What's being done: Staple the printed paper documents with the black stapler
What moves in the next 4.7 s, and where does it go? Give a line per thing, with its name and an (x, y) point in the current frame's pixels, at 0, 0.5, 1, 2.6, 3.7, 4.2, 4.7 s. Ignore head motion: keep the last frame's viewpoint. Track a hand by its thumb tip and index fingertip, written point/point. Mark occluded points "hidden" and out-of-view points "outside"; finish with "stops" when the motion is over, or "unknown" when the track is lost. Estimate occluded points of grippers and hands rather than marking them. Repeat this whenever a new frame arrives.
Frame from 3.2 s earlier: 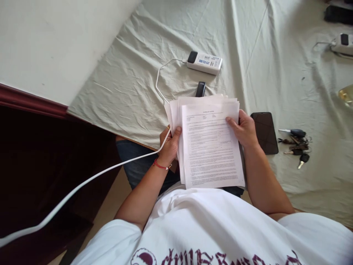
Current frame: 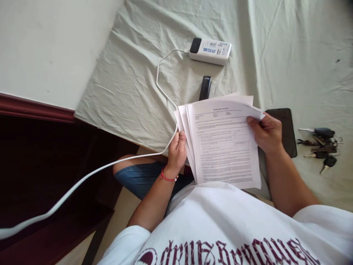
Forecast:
right hand: (248, 120)/(246, 119) (250, 121)/(249, 119) (249, 122)/(247, 120) (254, 118)/(255, 121) (258, 117)/(260, 120) stops

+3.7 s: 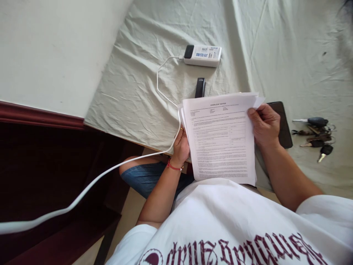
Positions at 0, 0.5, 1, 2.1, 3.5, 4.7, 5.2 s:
stack of printed papers: (221, 138) (220, 138) (220, 138) (220, 143) (215, 152) (220, 146) (219, 142)
right hand: (249, 110)/(251, 113) (249, 109)/(252, 111) (249, 109)/(252, 111) (246, 106)/(245, 96) (194, 120)/(187, 114) (209, 104)/(210, 110) (213, 99)/(215, 105)

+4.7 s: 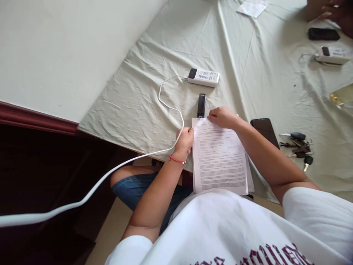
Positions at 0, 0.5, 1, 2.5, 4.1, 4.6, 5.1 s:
left hand: (196, 128)/(195, 135) (195, 128)/(196, 135) (195, 129)/(195, 137) (194, 131)/(197, 138) (188, 136)/(190, 143) stops
right hand: (210, 116)/(211, 122) (214, 113)/(214, 118) (215, 111)/(214, 117) (194, 102)/(190, 97) unknown

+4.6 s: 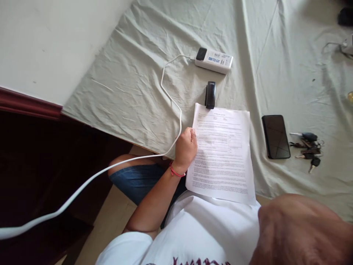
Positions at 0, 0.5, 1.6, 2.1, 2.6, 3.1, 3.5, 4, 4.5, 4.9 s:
stack of printed papers: (221, 152) (224, 152) (215, 150) (216, 139) (219, 133) (217, 128) (213, 131) (218, 129) (222, 128) (220, 134)
left hand: (194, 129)/(196, 138) (194, 129)/(196, 138) (184, 141)/(188, 147) (184, 124)/(188, 130) (198, 137)/(201, 138) (194, 131)/(196, 131) (192, 139)/(192, 138) (187, 137)/(188, 138) (187, 142)/(183, 135) (194, 152)/(191, 152)

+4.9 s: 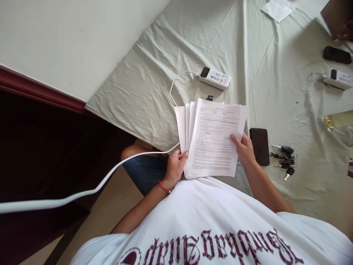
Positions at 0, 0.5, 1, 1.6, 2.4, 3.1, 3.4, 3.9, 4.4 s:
stack of printed papers: (212, 139) (217, 143) (216, 144) (216, 143) (219, 139) (218, 142) stops
left hand: (189, 152)/(188, 152) (187, 155)/(182, 154) (186, 154)/(186, 153) (190, 155)/(188, 155) (188, 153)/(189, 152) (193, 153)/(187, 157) (189, 152)/(183, 150) (191, 152)/(195, 157) (193, 154)/(189, 156)
right hand: (232, 135)/(231, 130) (232, 146)/(231, 142) (232, 148)/(231, 143) (233, 148)/(230, 143) (237, 154)/(235, 148) (236, 153)/(235, 149) (244, 151)/(243, 149) (240, 151)/(240, 147) (241, 150)/(240, 148)

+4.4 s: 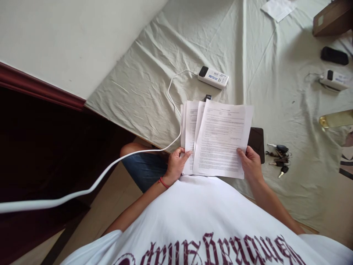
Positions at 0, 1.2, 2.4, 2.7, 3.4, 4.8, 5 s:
stack of printed papers: (218, 139) (213, 138) (214, 137) (213, 137) (208, 139) (220, 146) (231, 139)
left hand: (190, 152)/(187, 153) (186, 148)/(186, 151) (186, 148)/(186, 151) (186, 147)/(187, 151) (188, 150)/(188, 152) (192, 147)/(193, 124) (199, 139)/(198, 126)
right hand: (238, 149)/(236, 146) (235, 149)/(230, 152) (234, 145)/(237, 150) (237, 143)/(236, 145) (227, 142)/(229, 141) (241, 151)/(229, 136) (233, 138)/(225, 130)

